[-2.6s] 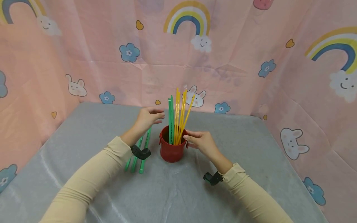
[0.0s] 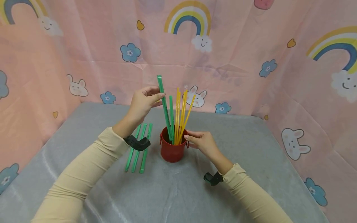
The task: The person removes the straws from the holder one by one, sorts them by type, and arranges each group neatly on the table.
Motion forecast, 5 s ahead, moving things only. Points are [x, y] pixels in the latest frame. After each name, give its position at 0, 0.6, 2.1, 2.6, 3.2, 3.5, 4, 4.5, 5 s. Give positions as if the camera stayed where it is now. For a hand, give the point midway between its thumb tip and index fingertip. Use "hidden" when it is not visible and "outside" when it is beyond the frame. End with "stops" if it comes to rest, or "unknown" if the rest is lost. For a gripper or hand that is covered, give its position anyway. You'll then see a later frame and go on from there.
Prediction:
green wrapped straw: [165, 108] [152, 97] [132, 120] [128, 128] [128, 137] [126, 140] [126, 143] [127, 144] [129, 138]
left hand: [169, 92] [154, 81] [142, 101] [139, 109] [140, 119] [139, 122] [139, 126] [139, 128] [135, 128]

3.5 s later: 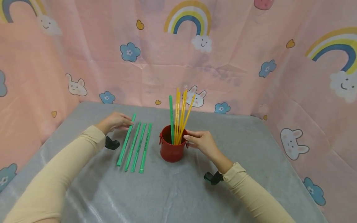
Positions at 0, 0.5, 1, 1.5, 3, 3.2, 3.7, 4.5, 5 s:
green wrapped straw: [172, 121] [172, 121] [172, 121] [172, 121] [172, 121] [172, 121] [172, 121] [171, 120] [167, 114]
left hand: [138, 121] [138, 126] [138, 128] [135, 128] [173, 112] [176, 113] [178, 114] [178, 111] [174, 101]

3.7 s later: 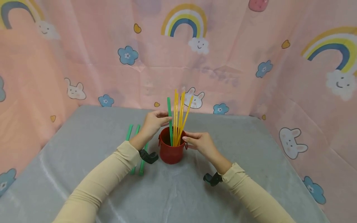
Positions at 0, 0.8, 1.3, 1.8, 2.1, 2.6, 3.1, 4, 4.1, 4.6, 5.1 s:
green wrapped straw: [171, 123] [169, 122] [166, 115] [162, 109] [160, 105] [152, 98] [141, 99] [131, 119] [130, 122] [125, 133] [121, 140]
left hand: [176, 115] [176, 112] [172, 103] [167, 96] [164, 92] [155, 86] [144, 87] [138, 104] [138, 106] [136, 117] [133, 125]

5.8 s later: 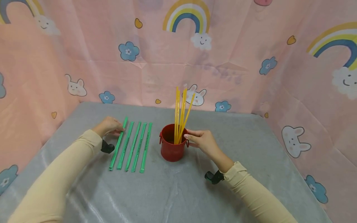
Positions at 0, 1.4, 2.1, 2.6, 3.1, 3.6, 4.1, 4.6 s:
yellow wrapped straw: [186, 118] [186, 118] [186, 118] [186, 118] [186, 118] [187, 118] [191, 111] [195, 104]
left hand: [130, 129] [146, 112] [170, 125] [172, 128] stops
right hand: [189, 133] [189, 132] [189, 133] [191, 129] [192, 119] [192, 116] [197, 106] [202, 97]

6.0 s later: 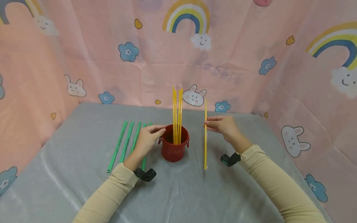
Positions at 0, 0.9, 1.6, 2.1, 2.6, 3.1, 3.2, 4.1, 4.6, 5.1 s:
yellow wrapped straw: [206, 134] [201, 152] [200, 154] [199, 155] stops
right hand: [210, 120] [204, 139] [203, 141] [202, 142] [205, 136] [200, 122] [199, 121] [188, 115] stops

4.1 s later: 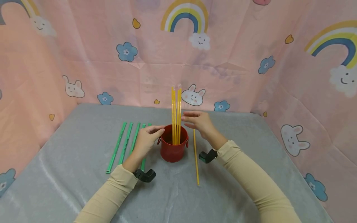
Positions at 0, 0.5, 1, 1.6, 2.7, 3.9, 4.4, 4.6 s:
yellow wrapped straw: [180, 117] [180, 117] [181, 117] [183, 116] [199, 102] [210, 124] [210, 136] [209, 140]
right hand: [187, 115] [184, 115] [185, 115] [187, 114] [206, 96] [214, 114] [214, 124] [214, 127]

